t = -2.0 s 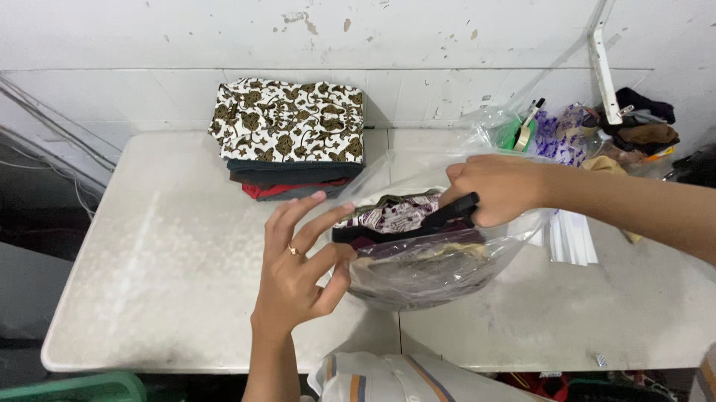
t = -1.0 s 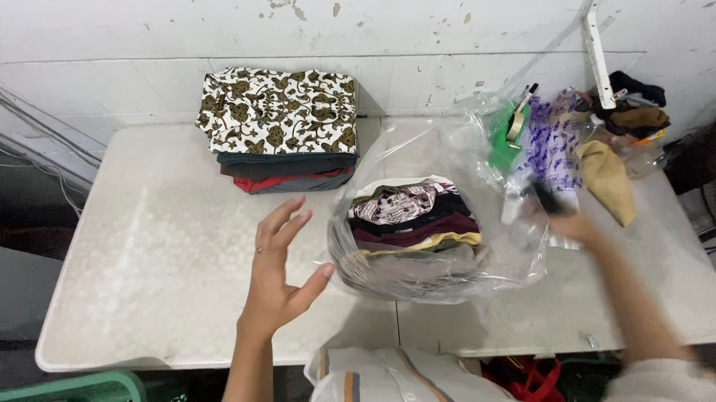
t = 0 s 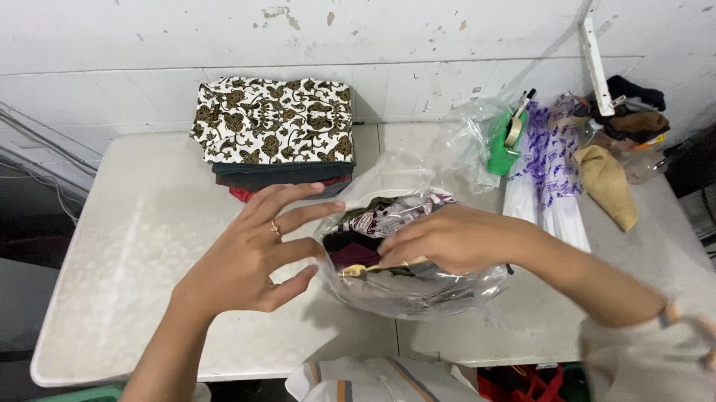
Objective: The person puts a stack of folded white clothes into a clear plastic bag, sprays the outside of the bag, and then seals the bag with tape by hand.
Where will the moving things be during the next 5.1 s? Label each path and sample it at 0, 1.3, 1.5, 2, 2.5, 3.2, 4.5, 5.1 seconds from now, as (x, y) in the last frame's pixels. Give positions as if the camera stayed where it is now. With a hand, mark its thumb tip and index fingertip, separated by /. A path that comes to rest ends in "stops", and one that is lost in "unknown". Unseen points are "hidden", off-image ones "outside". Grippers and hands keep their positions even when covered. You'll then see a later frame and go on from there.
clear plastic bag of folded clothes: (405, 248) (386, 264) (388, 265) (387, 286) (383, 290) (382, 292) (387, 303) (385, 300)
left hand: (318, 268)/(320, 266) (220, 259)/(224, 250) (195, 204)/(215, 203) (385, 283)/(417, 244) (350, 292)/(377, 284) (285, 324)/(285, 335) (266, 282)/(272, 300) (249, 282)/(267, 309)
right hand: (436, 249)/(393, 268) (588, 251)/(561, 240) (596, 258)/(574, 247) (615, 299)/(586, 287) (446, 275)/(418, 293) (528, 347)/(464, 304) (506, 275)/(488, 276) (506, 297)/(494, 303)

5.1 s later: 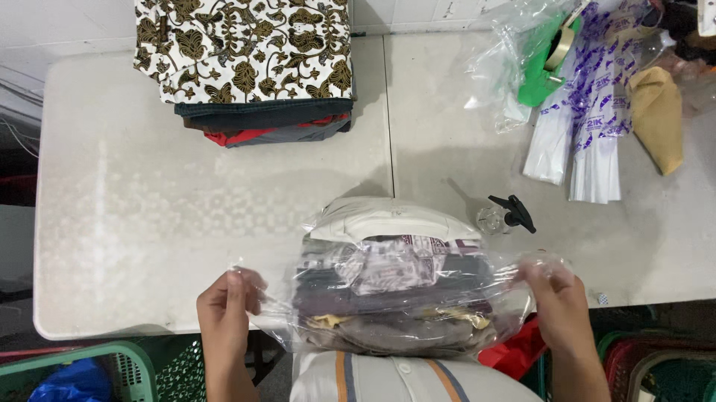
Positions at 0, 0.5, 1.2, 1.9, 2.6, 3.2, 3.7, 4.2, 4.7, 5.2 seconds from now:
clear plastic bag of folded clothes: (394, 279) (395, 278) (397, 276) (397, 275) (397, 272) (399, 276) (413, 268) (399, 244) (411, 249) (408, 252)
green tape dispenser: (550, 60) (550, 60) (550, 60) (550, 60) (550, 60) (550, 60) (550, 60) (557, 52) (524, 123) (523, 125)
crumpled clear plastic wrap: (499, 67) (499, 67) (499, 67) (499, 67) (499, 67) (499, 67) (499, 67) (499, 67) (476, 133) (473, 128)
left hand: (231, 273)/(258, 298) (249, 256)/(266, 282) (239, 281)/(249, 307) (222, 281)/(240, 318) (352, 295)/(343, 254) (380, 280)/(367, 286) (381, 277)/(367, 288) (351, 273)/(349, 275) (360, 269)/(352, 276) (365, 270)/(359, 280)
right hand: (533, 272)/(517, 277) (525, 246)/(510, 266) (550, 277)/(544, 283) (573, 272)/(557, 294) (562, 254)/(546, 281) (531, 281)/(547, 285) (568, 186)/(560, 173) (543, 75)/(563, 74) (528, 156)/(541, 154) (567, 156)/(567, 164)

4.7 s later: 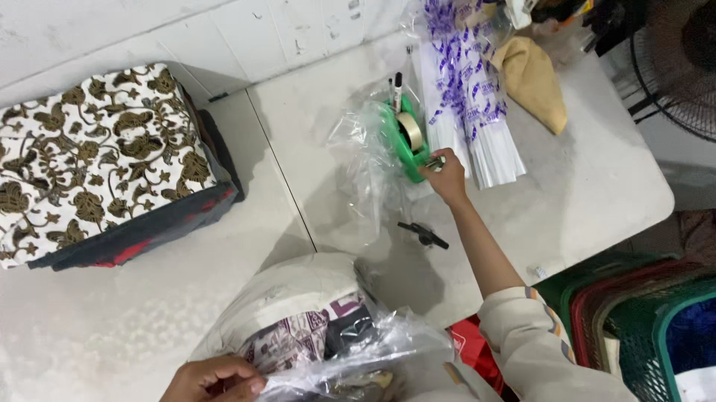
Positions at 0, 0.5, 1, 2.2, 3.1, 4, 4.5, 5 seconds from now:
clear plastic bag of folded clothes: (319, 333) (313, 344) (312, 344) (315, 346) (296, 379) outside (283, 398) (283, 391)
left hand: (265, 385)/(260, 396) (267, 390)/(266, 401) (269, 387)/(264, 400) (271, 388)/(270, 395) (263, 400)/(265, 396) outside/(267, 401) outside/(263, 395) (256, 398)/(263, 393)
right hand: (422, 171)/(432, 164) (450, 167)/(454, 172) (416, 118)/(434, 141) (453, 181)/(452, 186) (375, 213)/(395, 206) outside/(288, 375) (281, 388)/(285, 360) (277, 383)/(284, 320)

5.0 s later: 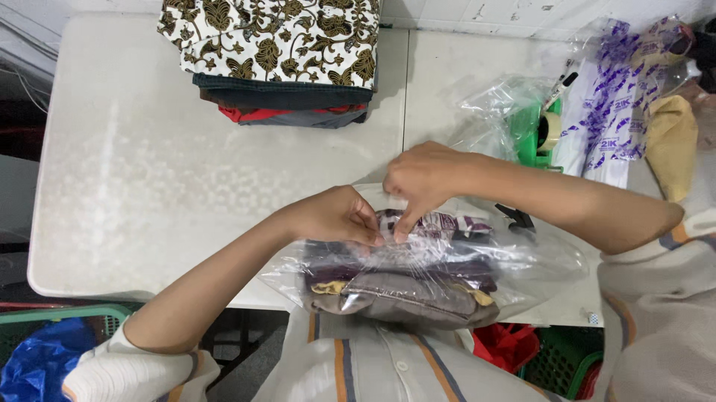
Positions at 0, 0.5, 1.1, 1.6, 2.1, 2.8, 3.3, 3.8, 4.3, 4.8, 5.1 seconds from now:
clear plastic bag of folded clothes: (401, 259) (402, 260) (379, 269) (381, 266) (394, 264) (398, 268) (395, 268) (396, 258) (395, 261) (396, 267) (395, 267)
left hand: (382, 250)/(381, 252) (371, 266)/(378, 249) (236, 259)/(246, 259) (210, 256)/(238, 255) (238, 236)/(249, 263) (249, 239)/(258, 257) (249, 236)/(258, 256) (250, 236)/(260, 255) (250, 238)/(258, 256) (248, 237)/(254, 261) (246, 242)/(253, 263)
right hand: (398, 250)/(420, 206) (451, 157)/(451, 165) (544, 164)/(543, 165) (546, 187)/(550, 196) (543, 198)/(551, 205) (331, 278)/(344, 252) (332, 272)/(318, 202) (342, 184)/(338, 183) (339, 219)/(334, 195) (510, 286)/(498, 264) (539, 290)/(531, 262)

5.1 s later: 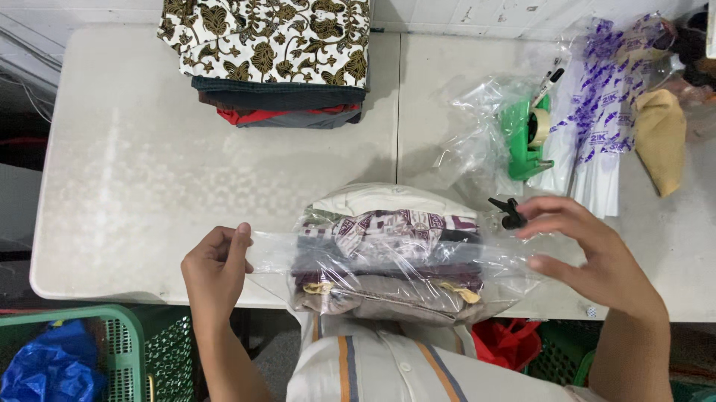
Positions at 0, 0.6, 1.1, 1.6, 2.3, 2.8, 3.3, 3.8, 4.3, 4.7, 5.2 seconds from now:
clear plastic bag of folded clothes: (388, 257) (387, 256) (387, 255) (382, 249) (375, 255) (373, 258) (373, 259) (376, 254) (379, 248) stops
left hand: (243, 233)/(250, 255) (244, 233)/(251, 255) (245, 234)/(253, 257) (515, 354)/(513, 318) (532, 306)/(533, 274) (534, 317)/(523, 272) (529, 320)/(524, 271) (525, 320)/(525, 274) (523, 298)/(529, 269) (525, 309)/(524, 275) (498, 323)/(515, 303)
right hand: (526, 271)/(517, 244) (542, 271)/(539, 271) (531, 252)/(541, 238) (530, 254)/(551, 231) (549, 167)/(553, 163) (562, 172)/(560, 175) (537, 190)/(552, 202) (468, 268)/(492, 248) (459, 261)/(463, 219) (445, 210)/(432, 203) (401, 171)/(393, 172)

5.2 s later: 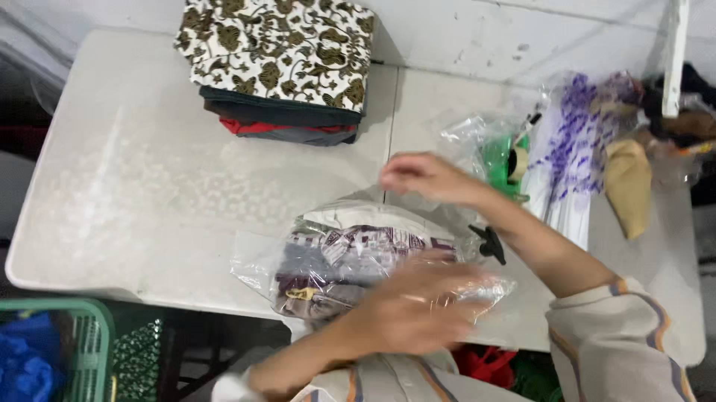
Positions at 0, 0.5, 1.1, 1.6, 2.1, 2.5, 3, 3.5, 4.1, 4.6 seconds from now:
clear plastic bag of folded clothes: (364, 259) (372, 275) (363, 276) (374, 269) (379, 226) (378, 225) (376, 227) (380, 229) (386, 227) (385, 225)
left hand: (461, 329)/(476, 311) (258, 251)/(257, 254) (235, 249)/(226, 222) (258, 261)/(255, 274) (286, 318)/(300, 314) (230, 367)/(264, 311) unknown
right hand: (389, 189)/(381, 190) (277, 252)/(290, 250) (272, 267)/(271, 256) (296, 356)/(302, 277) (366, 317)/(337, 257) (304, 305)/(290, 284) (303, 316)/(287, 292) (293, 317)/(294, 312) (324, 300)/(326, 299) (323, 310)/(347, 281)

